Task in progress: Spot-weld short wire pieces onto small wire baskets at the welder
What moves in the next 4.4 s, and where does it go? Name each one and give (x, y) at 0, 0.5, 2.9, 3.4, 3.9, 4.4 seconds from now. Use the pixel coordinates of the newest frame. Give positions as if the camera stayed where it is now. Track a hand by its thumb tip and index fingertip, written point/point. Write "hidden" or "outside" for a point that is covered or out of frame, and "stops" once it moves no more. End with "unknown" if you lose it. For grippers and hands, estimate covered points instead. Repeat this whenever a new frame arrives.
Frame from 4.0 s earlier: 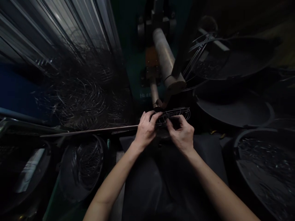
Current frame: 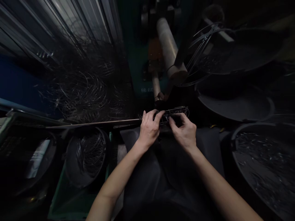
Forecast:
round wire basket: (168, 115) (168, 112) (170, 134) (169, 130) (169, 123) (166, 118)
left hand: (156, 123)/(163, 111) (157, 120)/(163, 109) (158, 140)/(159, 123) (157, 136)/(161, 121) (160, 129)/(163, 116) (158, 126)/(161, 113)

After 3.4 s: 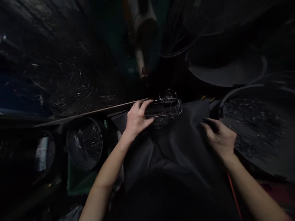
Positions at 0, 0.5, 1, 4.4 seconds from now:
round wire basket: (161, 109) (161, 102) (157, 97) (163, 112)
left hand: (151, 116)/(152, 101) (153, 109)/(155, 96) (151, 107)/(152, 93) (156, 119)/(158, 105)

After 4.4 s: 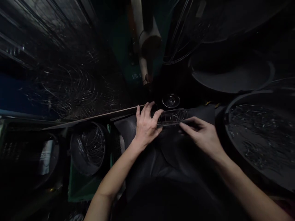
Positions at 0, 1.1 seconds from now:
round wire basket: (167, 117) (162, 94)
left hand: (160, 124)/(161, 110) (154, 104)/(152, 93)

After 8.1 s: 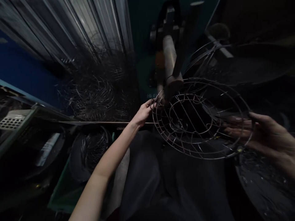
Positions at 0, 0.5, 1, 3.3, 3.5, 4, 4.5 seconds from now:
round wire basket: (198, 118) (200, 119) (200, 119) (141, 148) (141, 149) (143, 150) (144, 153)
left hand: (160, 99)/(161, 99) (161, 100)/(160, 102) (165, 100)/(162, 102) (113, 150)/(110, 147) (112, 149)/(108, 147) (113, 150)/(109, 148) (114, 158)/(111, 155)
right hand: (239, 112)/(233, 116) (248, 116)/(235, 117) (251, 110)/(234, 117) (169, 146)/(165, 149) (169, 158)/(169, 152) (169, 152)/(171, 152) (166, 151)/(169, 152)

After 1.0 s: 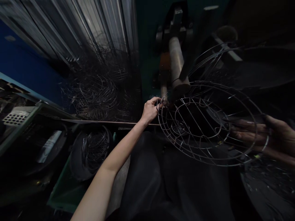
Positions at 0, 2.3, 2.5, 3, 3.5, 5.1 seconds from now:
round wire basket: (203, 122) (141, 149) (141, 150) (144, 151) (145, 154) (160, 110)
left hand: (167, 101)/(164, 104) (113, 149)/(110, 146) (112, 149)/(109, 146) (114, 150)/(110, 148) (114, 158)/(111, 155) (147, 49)/(151, 30)
right hand: (256, 115)/(238, 121) (170, 149)/(166, 151) (169, 160)/(169, 155) (170, 154)/(172, 155) (167, 153)/(169, 154) unknown

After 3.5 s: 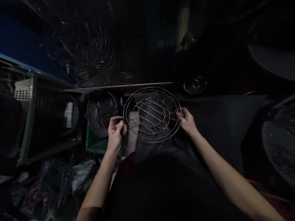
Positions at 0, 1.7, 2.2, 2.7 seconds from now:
round wire basket: (153, 114) (175, 49) (149, 65) (155, 53)

